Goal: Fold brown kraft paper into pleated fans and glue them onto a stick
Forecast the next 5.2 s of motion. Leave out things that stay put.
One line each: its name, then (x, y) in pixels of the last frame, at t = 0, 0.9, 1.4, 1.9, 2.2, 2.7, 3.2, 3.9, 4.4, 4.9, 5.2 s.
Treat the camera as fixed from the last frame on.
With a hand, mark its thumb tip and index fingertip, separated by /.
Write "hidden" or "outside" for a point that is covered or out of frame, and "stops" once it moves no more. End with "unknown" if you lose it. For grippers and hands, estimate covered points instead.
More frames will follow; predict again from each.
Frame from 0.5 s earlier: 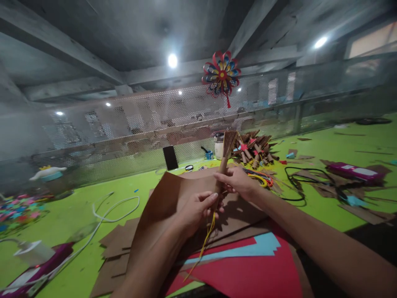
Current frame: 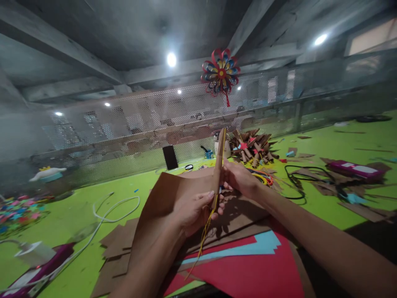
brown pleated paper stick with yellow string: (218, 168) (223, 166) (221, 173) (197, 168) (191, 169) stops
blue hot glue gun: hidden hidden hidden (224, 181) (223, 181) (224, 181) (218, 172) (217, 175) stops
left hand: (215, 193)/(225, 199) (215, 194)/(227, 205) (218, 195)/(226, 200) (203, 184)/(203, 185) (199, 184)/(197, 186) (193, 182)/(195, 181) (192, 184)/(194, 182) (194, 184)/(197, 184) stops
right hand: (222, 163)/(221, 179) (222, 176)/(214, 179) (219, 186)/(212, 187) (226, 169)/(229, 174) (228, 178)/(229, 179) (229, 184)/(228, 180) (218, 181)/(219, 186) stops

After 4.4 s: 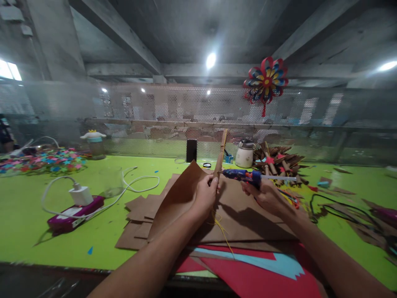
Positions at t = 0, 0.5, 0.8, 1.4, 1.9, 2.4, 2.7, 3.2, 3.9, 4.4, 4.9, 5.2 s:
brown pleated paper stick with yellow string: (220, 161) (220, 161) (220, 162) (213, 162) (225, 159) (237, 162) (237, 162) (236, 160) (272, 180) (241, 163) (238, 172) (244, 176)
blue hot glue gun: (246, 176) (246, 176) (246, 176) (253, 177) (254, 194) stops
small brown pleated paper fan: hidden hidden hidden hidden hidden (241, 173) (242, 173) (247, 175) (247, 176) (246, 177) (244, 181) (247, 182)
left hand: (219, 179)/(221, 180) (219, 179)/(221, 181) (219, 179)/(221, 182) (215, 176)/(216, 179) (224, 177)/(229, 175) (233, 182)/(240, 181) (232, 182)/(238, 181) (232, 181)/(237, 180) (248, 199)/(250, 198) (236, 184)/(235, 185) (232, 188)/(233, 189) (234, 194)/(239, 190)
right hand: (244, 184)/(247, 191) (244, 183)/(247, 189) (244, 182)/(247, 189) (250, 182)/(248, 175) (246, 180)/(242, 182) (237, 179)/(233, 180) (241, 176)/(236, 175) (248, 177)/(251, 176) (243, 178)/(244, 180) (251, 174)/(251, 176) (253, 181)/(247, 179) (256, 183)/(248, 181)

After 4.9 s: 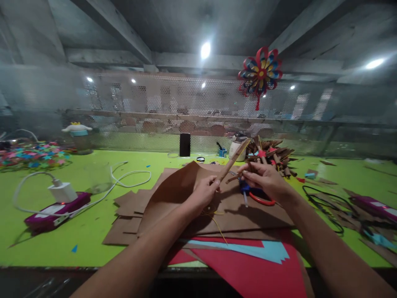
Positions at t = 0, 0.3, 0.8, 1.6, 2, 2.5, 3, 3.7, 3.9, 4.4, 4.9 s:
brown pleated paper stick with yellow string: (230, 166) (235, 169) (236, 171) (237, 170) (237, 171) (237, 172) (237, 172) (226, 164) (227, 160) (224, 159) (219, 161)
small brown pleated paper fan: (235, 174) (238, 176) hidden hidden hidden hidden hidden (222, 164) (221, 161) (218, 156) (214, 157)
left hand: (223, 182)/(225, 183) (225, 187)/(230, 184) (229, 183)/(233, 186) (228, 184)/(227, 188) (228, 185)/(227, 190) (229, 184)/(228, 190) (229, 184)/(228, 192) (223, 181)/(222, 180) stops
right hand: (244, 174)/(239, 172) (247, 176)/(240, 174) (245, 176)/(238, 175) (242, 176)/(236, 176) (241, 175)/(238, 178) (241, 175)/(235, 172) (239, 173)/(236, 162) (235, 171)/(236, 176) (236, 172)/(238, 173) (235, 171)/(234, 175) (241, 167)/(239, 170)

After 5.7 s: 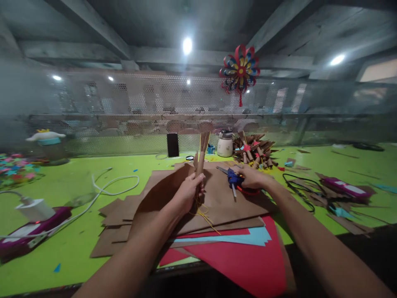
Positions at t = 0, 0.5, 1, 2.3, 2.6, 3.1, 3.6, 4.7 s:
blue hot glue gun: (233, 176) (235, 168) (228, 166) (228, 166) (229, 166) (230, 166) (231, 169) hidden
left hand: (206, 176)/(205, 180) (205, 176)/(204, 180) (205, 173)/(209, 176) (205, 174)/(209, 177) (205, 174)/(209, 177) (206, 174)/(209, 178) (204, 174)/(207, 177) (217, 181)/(214, 182)
right hand: (243, 184)/(239, 180) (238, 176)/(235, 170) (234, 175)/(229, 176) (230, 173)/(232, 179) (231, 173)/(233, 180) (230, 174)/(233, 179) (229, 177)/(232, 180) (223, 161)/(219, 170)

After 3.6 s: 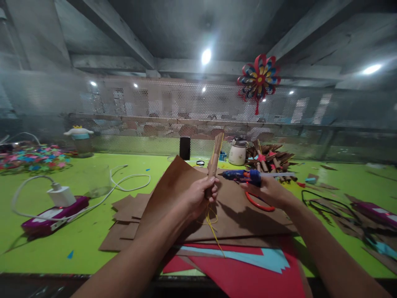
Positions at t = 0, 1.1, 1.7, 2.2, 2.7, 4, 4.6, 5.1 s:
brown pleated paper stick with yellow string: (213, 166) (220, 168) (220, 168) (218, 167) (220, 167) (227, 170) stops
blue hot glue gun: (246, 177) hidden hidden hidden (238, 194) stops
small brown pleated paper fan: hidden (235, 179) (231, 184) (229, 175) (233, 173) (236, 172) stops
left hand: (216, 179)/(218, 183) (229, 188)/(226, 189) (228, 187)/(225, 189) (226, 185)/(221, 189) (226, 186)/(224, 190) (230, 188)/(230, 191) (228, 184)/(227, 193) (228, 184)/(227, 193)
right hand: (242, 186)/(245, 190) (237, 168)/(232, 176) (229, 174)/(228, 181) (226, 181)/(227, 183) (230, 179)/(231, 181) (232, 176)/(234, 179) (232, 178)/(234, 181) (231, 179)/(233, 181)

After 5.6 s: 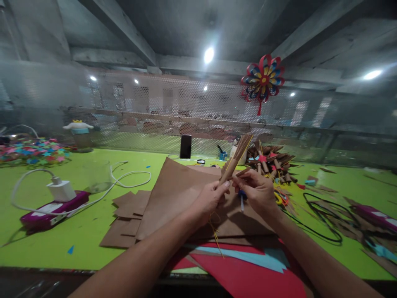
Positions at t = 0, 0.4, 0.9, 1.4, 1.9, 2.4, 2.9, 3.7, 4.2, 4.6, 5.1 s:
brown pleated paper stick with yellow string: (230, 170) (229, 170) (229, 170) (229, 170) (226, 169) (222, 166) (226, 167) (231, 164) (230, 164) (220, 161) (227, 165)
small brown pleated paper fan: (225, 167) (225, 168) (225, 168) (225, 168) (221, 168) (217, 165) (220, 166) (226, 162) (223, 163) (212, 159) (219, 163)
small brown pleated paper fan: (240, 172) (240, 172) (239, 173) (239, 173) (235, 172) (231, 167) (235, 167) (241, 169) (240, 169) (229, 161) (236, 165)
left hand: (231, 182)/(229, 193) (231, 183)/(227, 194) (229, 183)/(227, 195) (229, 184)/(227, 195) (227, 182)/(226, 191) (227, 183)/(223, 187) (228, 188)/(225, 188) (225, 180)/(227, 192) (226, 180)/(228, 191) (224, 179)/(223, 185) (230, 184)/(228, 188)
right hand: (235, 180)/(236, 181) (235, 180)/(236, 182) (234, 180)/(235, 182) (234, 180)/(235, 181) (232, 180)/(232, 178) (236, 175)/(232, 180) (231, 179)/(232, 189) (231, 181)/(230, 190) (232, 182)/(233, 191) (231, 178)/(233, 188) (237, 170)/(234, 174)

